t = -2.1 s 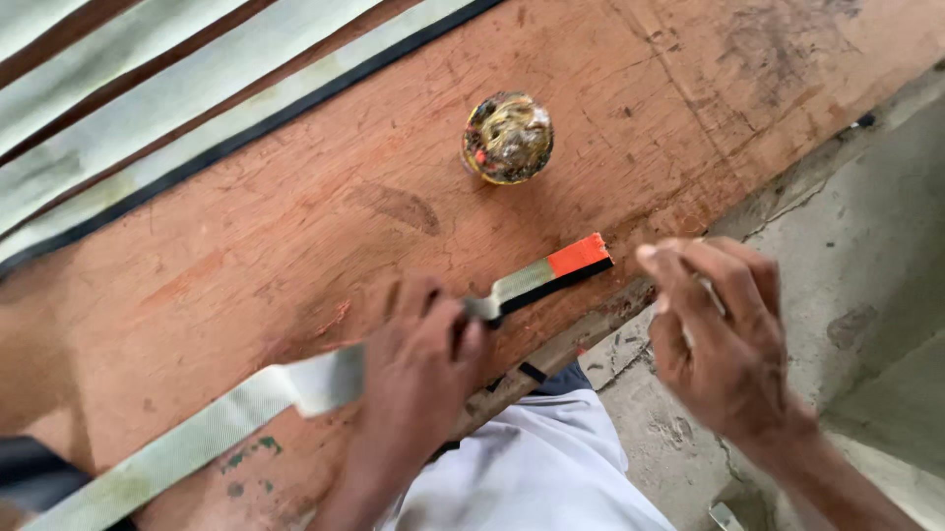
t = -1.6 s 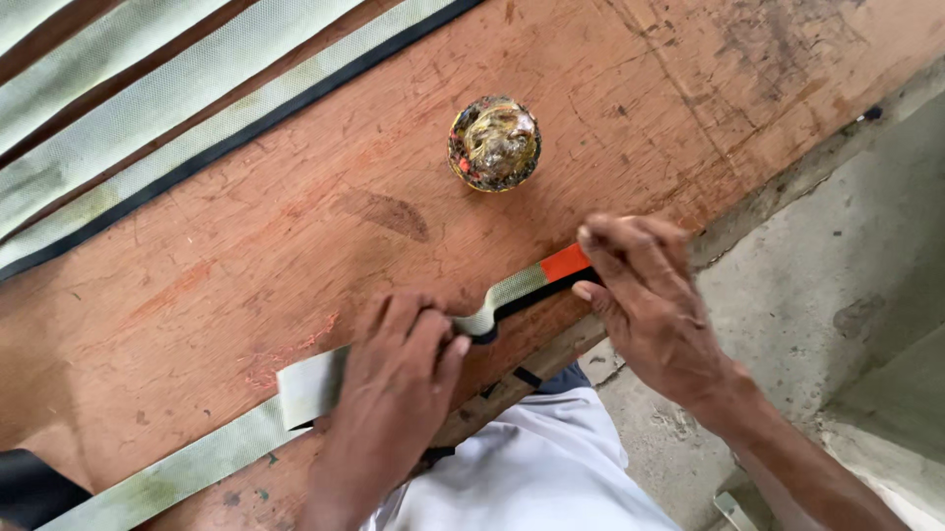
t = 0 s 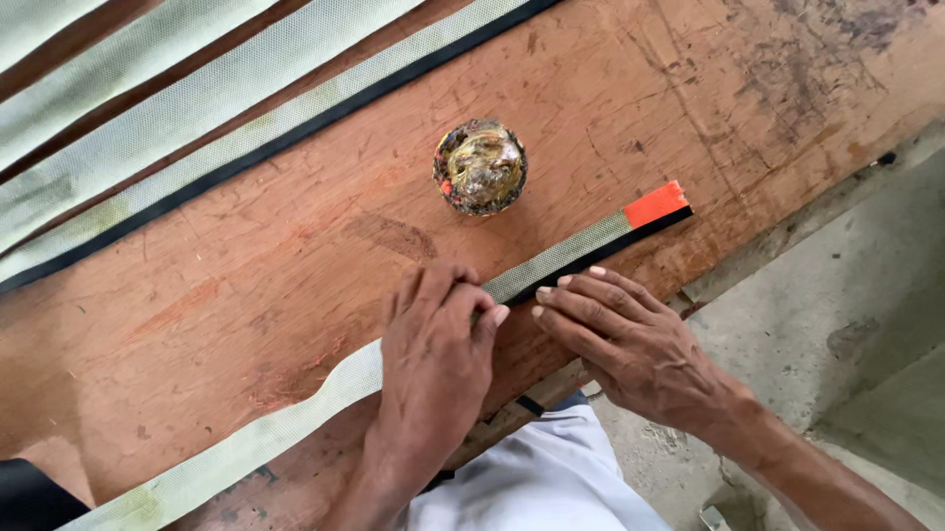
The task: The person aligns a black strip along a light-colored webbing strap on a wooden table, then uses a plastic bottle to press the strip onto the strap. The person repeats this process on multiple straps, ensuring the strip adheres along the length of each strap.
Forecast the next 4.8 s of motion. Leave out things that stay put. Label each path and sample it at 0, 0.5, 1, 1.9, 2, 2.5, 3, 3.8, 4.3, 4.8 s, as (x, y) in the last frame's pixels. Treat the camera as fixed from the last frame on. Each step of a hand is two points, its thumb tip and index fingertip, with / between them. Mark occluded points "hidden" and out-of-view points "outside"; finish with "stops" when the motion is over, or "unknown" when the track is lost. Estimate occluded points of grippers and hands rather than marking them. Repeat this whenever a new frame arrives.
long pale webbing strap with black backing and orange tip: (502, 289) (501, 289) (483, 300) (459, 310) (455, 317) (456, 318) (435, 322) (420, 336) (407, 338) (386, 353)
left hand: (504, 309)/(489, 308) (501, 315)/(482, 317) (483, 323)/(460, 322) (458, 339)/(434, 340) (448, 346)/(428, 343) (451, 345)/(431, 347) (428, 351)/(405, 355) (411, 366)/(392, 368) (407, 360)/(383, 365) (378, 376)/(358, 381)
right hand: (581, 343)/(543, 306) (570, 357)/(533, 301) (572, 373)/(546, 333) (543, 380)/(526, 344) (542, 382)/(522, 345) (542, 379)/(495, 328) (528, 401)/(500, 354) (503, 401)/(458, 360) (487, 416)/(460, 377) (468, 409)/(421, 372)

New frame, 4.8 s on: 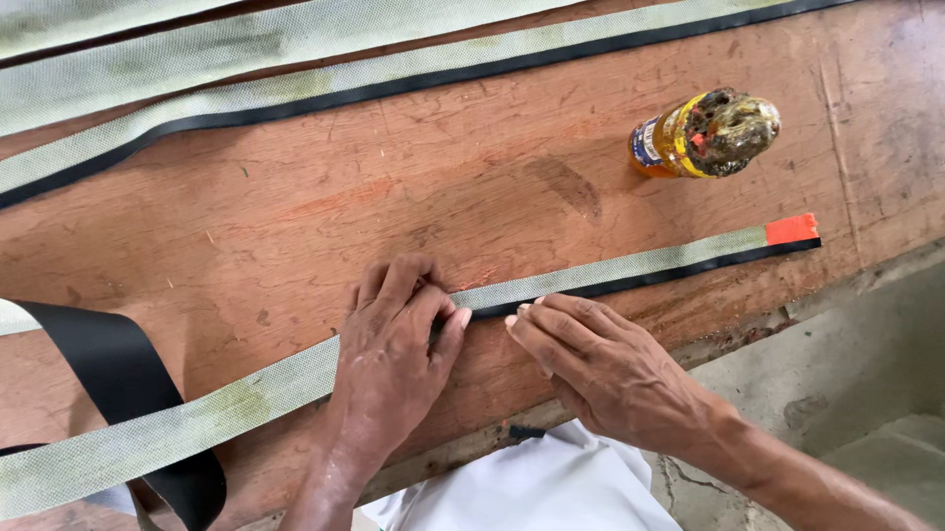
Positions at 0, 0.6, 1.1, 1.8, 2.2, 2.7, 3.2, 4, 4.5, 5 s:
long pale webbing strap with black backing and orange tip: (480, 299) (451, 307) (449, 302) (472, 292) (584, 284) (598, 262) (581, 262) (564, 263) (553, 271) (535, 274)
left hand: (468, 321)/(446, 322) (443, 335)/(419, 330) (442, 326)/(418, 329) (439, 317)/(420, 312) (580, 322)/(566, 304) (592, 288)/(584, 277) (568, 285)/(553, 282) (549, 283)/(531, 278) (536, 291)/(521, 284) (518, 293)/(503, 291)
right hand: (548, 374)/(516, 325) (521, 398)/(494, 344) (498, 374)/(466, 318) (688, 299)/(696, 254) (811, 239)/(831, 238) (637, 340)/(615, 296) (620, 332)/(601, 280) (622, 341)/(596, 289) (609, 349)/(572, 288) (601, 347)/(573, 294)

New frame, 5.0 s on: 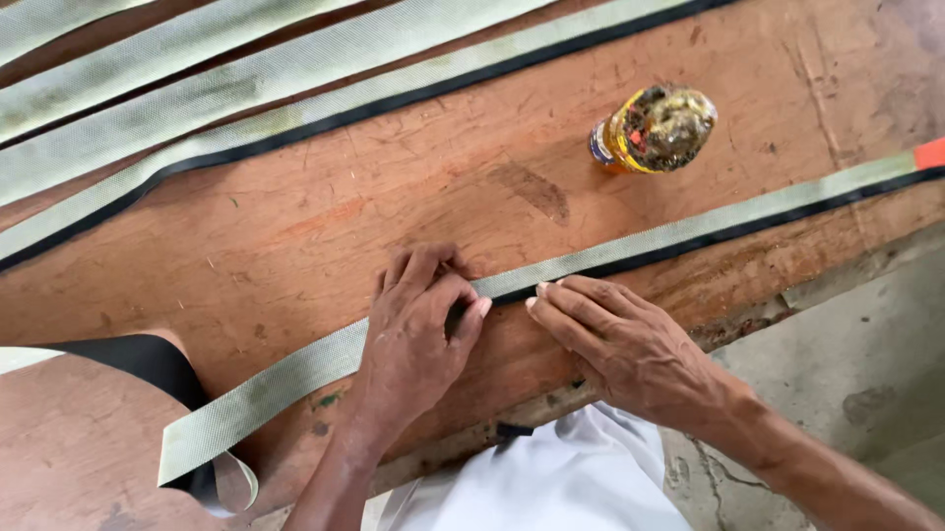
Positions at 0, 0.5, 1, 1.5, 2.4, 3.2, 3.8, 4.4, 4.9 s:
long pale webbing strap with black backing and orange tip: (502, 285) (490, 287) (469, 289) (462, 289) (468, 279) (550, 281) (547, 283) (522, 289) (515, 289)
left hand: (484, 306)/(468, 304) (450, 336)/(462, 308) (457, 318)/(439, 315) (457, 314)/(433, 308) (450, 301)/(434, 290) (538, 310)/(522, 309) (538, 307)/(518, 303) (506, 315)/(491, 312) (511, 316)/(485, 315)
right hand: (574, 356)/(541, 304) (550, 371)/(525, 327) (540, 357)/(513, 317) (530, 368)/(496, 324) (464, 460)/(440, 417) (606, 349)/(585, 309) (582, 359)/(563, 310) (568, 364)/(562, 332) (549, 370)/(537, 320)

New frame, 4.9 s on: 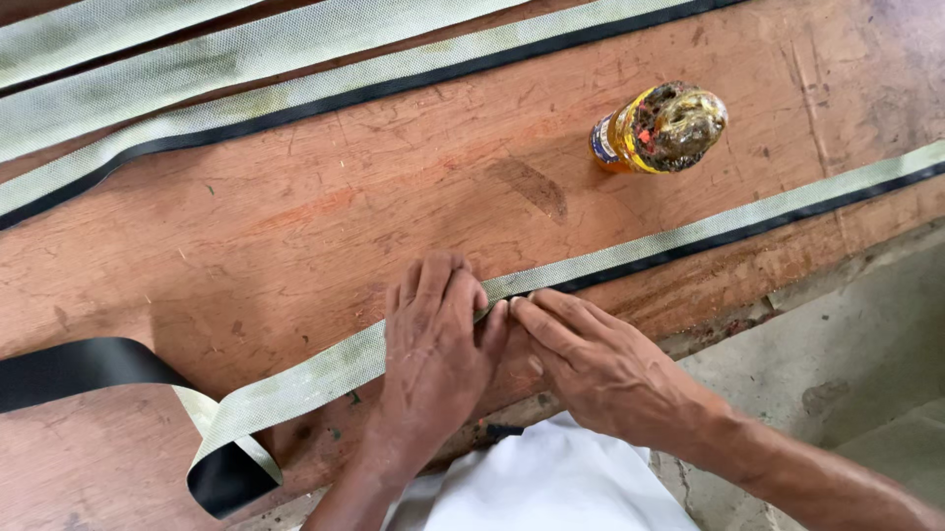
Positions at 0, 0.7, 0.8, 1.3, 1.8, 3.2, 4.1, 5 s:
long pale webbing strap with black backing and orange tip: (505, 286) (472, 297) (470, 294) (444, 303) (420, 311) (391, 322) (582, 269) (575, 273)
left hand: (502, 313)/(476, 313) (467, 316)/(440, 317) (464, 313)/(435, 318) (430, 325)/(409, 324) (403, 342)/(376, 336) (372, 351)/(348, 352) (568, 291)/(545, 290) (375, 372)/(337, 299)
right hand: (541, 367)/(527, 317) (521, 370)/(497, 324) (507, 378)/(494, 337) (497, 378)/(469, 326) (466, 396)/(464, 354) (446, 385)/(394, 338) unknown

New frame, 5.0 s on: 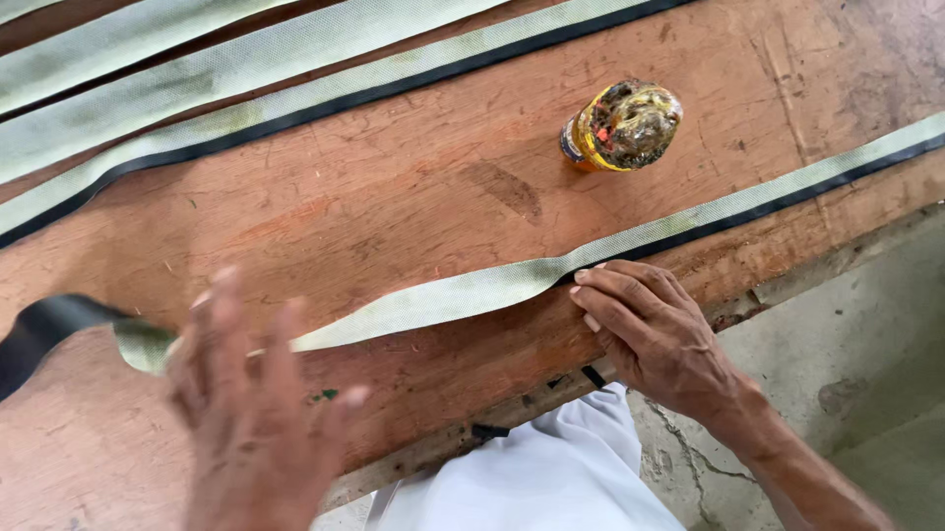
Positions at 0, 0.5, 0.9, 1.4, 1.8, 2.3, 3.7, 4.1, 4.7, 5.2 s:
long pale webbing strap with black backing and orange tip: (549, 273) (548, 270) (548, 268) (529, 271) (521, 269) (504, 272) (453, 297) (445, 297) (419, 306) (392, 311)
left hand: (354, 376)/(313, 307) (535, 291)/(518, 287) (531, 292)/(511, 293) (521, 295)/(488, 293) (498, 289)/(476, 288) (498, 293)/(470, 292) (433, 321)/(415, 324) (435, 319)/(408, 316) (412, 327)/(385, 327) (377, 334)/(358, 332)
right hand: (585, 322)/(576, 294) (598, 327)/(584, 283) (601, 335)/(579, 284) (584, 347)/(567, 307) (568, 339)/(549, 292) (544, 341)/(540, 301) (515, 360)/(486, 311) (488, 371)/(486, 341) (463, 378)/(448, 342) (446, 382)/(403, 330)

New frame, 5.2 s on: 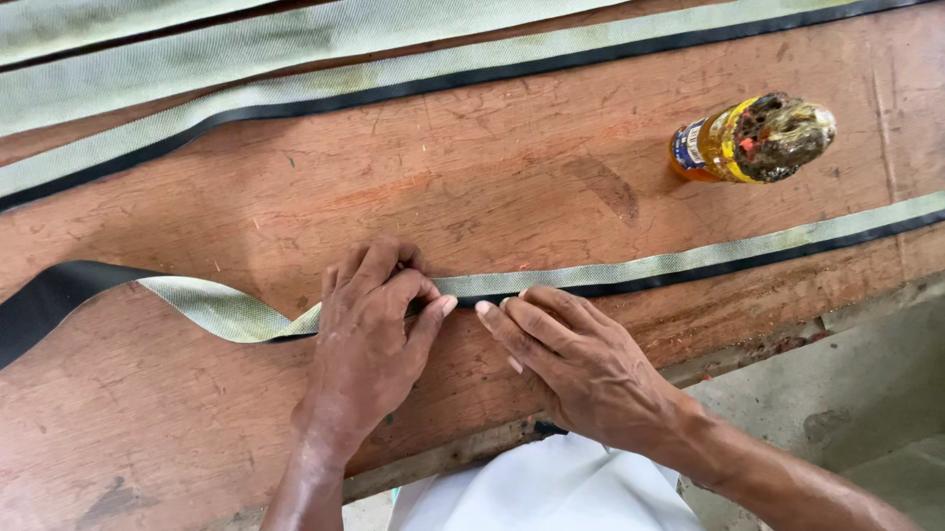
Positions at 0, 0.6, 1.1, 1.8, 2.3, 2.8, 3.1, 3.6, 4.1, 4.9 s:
long pale webbing strap with black backing and orange tip: (470, 286) (487, 284) (627, 287) (608, 275) (587, 276) (566, 279) (562, 280) (545, 282) (535, 284) (509, 291)
left hand: (451, 307)/(430, 303) (440, 303)/(417, 299) (621, 323)/(617, 305) (591, 302)/(581, 291) (572, 297)/(554, 295) (559, 302)/(532, 296) (548, 303)/(525, 299) (536, 310)/(510, 300) (518, 307)/(498, 306) (491, 315)/(471, 312)
right hand: (514, 367)/(482, 307) (658, 334)/(630, 287) outside (663, 341)/(632, 312) (639, 346)/(607, 298) (607, 366)/(610, 343) (614, 365)/(592, 322) (609, 370)/(577, 311) (592, 372)/(564, 306) (571, 376)/(535, 327)

